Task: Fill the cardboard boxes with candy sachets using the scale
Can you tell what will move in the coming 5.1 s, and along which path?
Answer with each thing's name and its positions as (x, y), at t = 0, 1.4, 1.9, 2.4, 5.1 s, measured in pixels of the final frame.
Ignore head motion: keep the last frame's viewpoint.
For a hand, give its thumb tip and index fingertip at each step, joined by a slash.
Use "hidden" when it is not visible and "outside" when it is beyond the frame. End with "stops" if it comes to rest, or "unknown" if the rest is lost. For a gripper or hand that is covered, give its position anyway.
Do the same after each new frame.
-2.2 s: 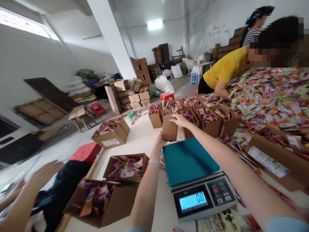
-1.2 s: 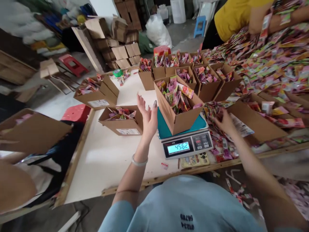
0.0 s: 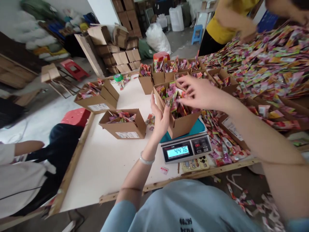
open cardboard box of sachets: (256, 121) (256, 121) (256, 121) (256, 121) (270, 129)
handful of colorful candy sachets: (176, 95) (229, 68) (227, 85) hidden hidden
left hand: (167, 105)/(153, 93) (158, 107)/(140, 94) (157, 108)/(139, 95) (156, 110)/(139, 99) (239, 107)/(239, 110)
right hand: (180, 103)/(177, 86) (225, 66)/(227, 53) (227, 80)/(227, 72) unknown

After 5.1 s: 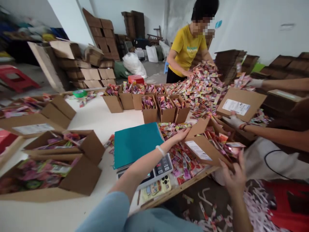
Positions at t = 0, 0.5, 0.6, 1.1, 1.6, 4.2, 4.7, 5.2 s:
open cardboard box of sachets: (48, 177) (48, 177) (48, 177) (53, 179) (9, 187) outside stops
open cardboard box of sachets: (67, 144) (67, 144) (67, 144) (66, 146) (23, 152) (2, 135) stops
open cardboard box of sachets: (212, 144) (142, 131) (142, 132) (146, 129) stops
open cardboard box of sachets: (240, 103) (240, 103) (240, 103) (240, 103) (240, 103) (213, 143) (144, 134) (139, 131)
left hand: (190, 127)/(192, 129) (107, 129)/(118, 127) (99, 138)/(108, 132) (114, 152)/(106, 145) (88, 149)/(76, 147) (196, 126)/(195, 123) (118, 136)/(125, 139) (89, 169)/(89, 166)
right hand: (221, 161)/(227, 168) (139, 139)/(145, 136) (140, 145)/(147, 134) (186, 145)/(195, 141) (180, 135)/(186, 130) (219, 160)/(223, 161) (155, 144)/(156, 132) (178, 141)/(185, 130)

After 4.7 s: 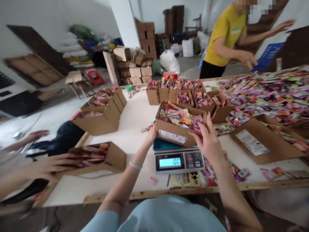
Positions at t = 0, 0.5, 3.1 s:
left hand: (158, 122)/(162, 125) (135, 143)/(135, 140) (144, 115)/(144, 106)
right hand: (194, 134)/(197, 124) (215, 139)/(225, 129) (236, 102)/(253, 97)

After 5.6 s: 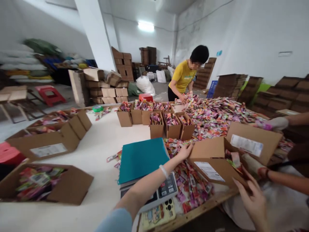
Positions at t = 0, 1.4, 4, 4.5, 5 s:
open cardboard box of sachets: (218, 162) (129, 148) (78, 157) (75, 161) (75, 161)
open cardboard box of sachets: (253, 142) (253, 142) (253, 142) (218, 163) (223, 162)
right hand: (234, 181)/(236, 169) (144, 129)/(148, 124) (86, 142)/(93, 140) (229, 163)/(234, 166) unknown

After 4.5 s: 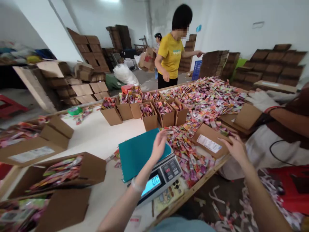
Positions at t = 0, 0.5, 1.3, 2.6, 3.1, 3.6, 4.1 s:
open cardboard box of sachets: (43, 213) (43, 213) (43, 213) (4, 231) (16, 227) stops
open cardboard box of sachets: (60, 174) (60, 174) (60, 174) (38, 183) stops
open cardboard box of sachets: (212, 140) (217, 139) (142, 147) (142, 143) stops
small bunch of pink candy sachets: hidden hidden hidden hidden (193, 143) (193, 128) (156, 102)
left hand: (167, 137)/(166, 132) (194, 127)/(194, 127) (117, 163)/(118, 157) (95, 174)/(83, 171) (99, 174)/(89, 171) (96, 182)/(86, 179) (92, 189)/(84, 186)

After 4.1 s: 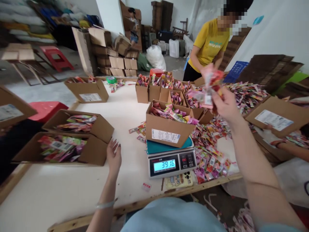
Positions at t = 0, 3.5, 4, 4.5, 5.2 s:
open cardboard box of sachets: (278, 118) (249, 154) (194, 128) (177, 125) (177, 125)
right hand: (207, 96)/(205, 95) (265, 172)/(265, 172) (212, 138)/(220, 125) (200, 142)/(211, 134) unknown

